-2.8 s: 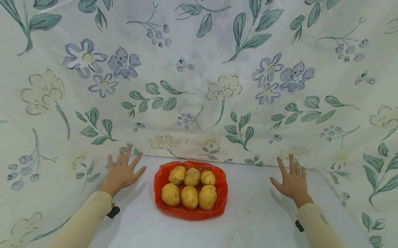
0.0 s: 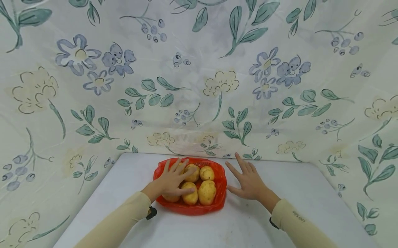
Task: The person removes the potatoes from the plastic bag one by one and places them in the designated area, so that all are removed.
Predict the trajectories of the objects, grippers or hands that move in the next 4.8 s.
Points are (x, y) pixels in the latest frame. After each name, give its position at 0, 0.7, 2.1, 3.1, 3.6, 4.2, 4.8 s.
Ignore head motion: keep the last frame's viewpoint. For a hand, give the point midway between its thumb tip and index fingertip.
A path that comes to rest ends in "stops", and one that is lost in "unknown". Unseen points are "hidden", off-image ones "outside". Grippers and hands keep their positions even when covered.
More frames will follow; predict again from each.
right hand: (216, 174) (209, 178) (199, 184) (196, 185) (196, 186) (192, 186) (188, 189)

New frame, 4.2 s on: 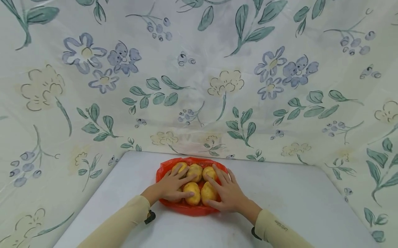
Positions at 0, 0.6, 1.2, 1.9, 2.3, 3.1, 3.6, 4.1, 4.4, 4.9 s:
right hand: (195, 186) (191, 189) (194, 187) (194, 189) (194, 189) (194, 192) (194, 194) stops

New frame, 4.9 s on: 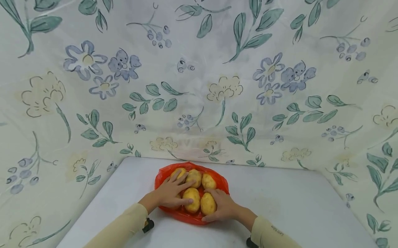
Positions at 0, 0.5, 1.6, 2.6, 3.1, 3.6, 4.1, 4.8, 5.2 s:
large yellow potato: (208, 204) (208, 203) (208, 202) (215, 188) (216, 184) (220, 180) (224, 177) (231, 175) (234, 175)
right hand: (193, 202) (193, 203) (192, 202) (199, 187) (200, 183) (203, 179) (207, 176) (213, 173) (216, 174)

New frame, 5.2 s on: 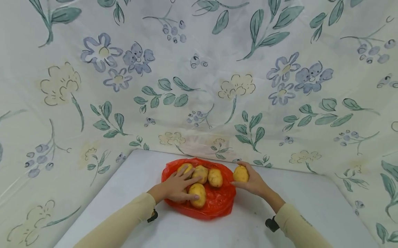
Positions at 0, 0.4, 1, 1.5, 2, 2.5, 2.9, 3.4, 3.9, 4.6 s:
large yellow potato: (241, 174) (243, 176) (246, 176) (246, 178) (246, 179) stops
right hand: (223, 172) (227, 173) (229, 173) (232, 176) (232, 178) (232, 177) (232, 177) (233, 178) (232, 178) (252, 166)

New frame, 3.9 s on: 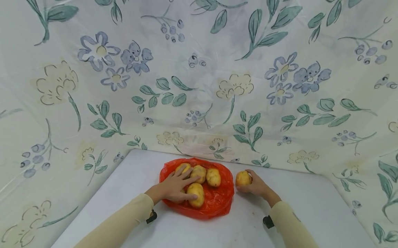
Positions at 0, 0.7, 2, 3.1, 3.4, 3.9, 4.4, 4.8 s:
right hand: (231, 178) (250, 166) (260, 169) (252, 170) (247, 163) (234, 161) (222, 163) (212, 167)

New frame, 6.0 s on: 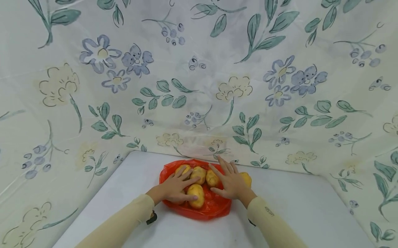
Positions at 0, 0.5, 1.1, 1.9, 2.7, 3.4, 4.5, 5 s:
right hand: (200, 175) (195, 176) (190, 177) (197, 178) (199, 177) (198, 173) (199, 177) (198, 178)

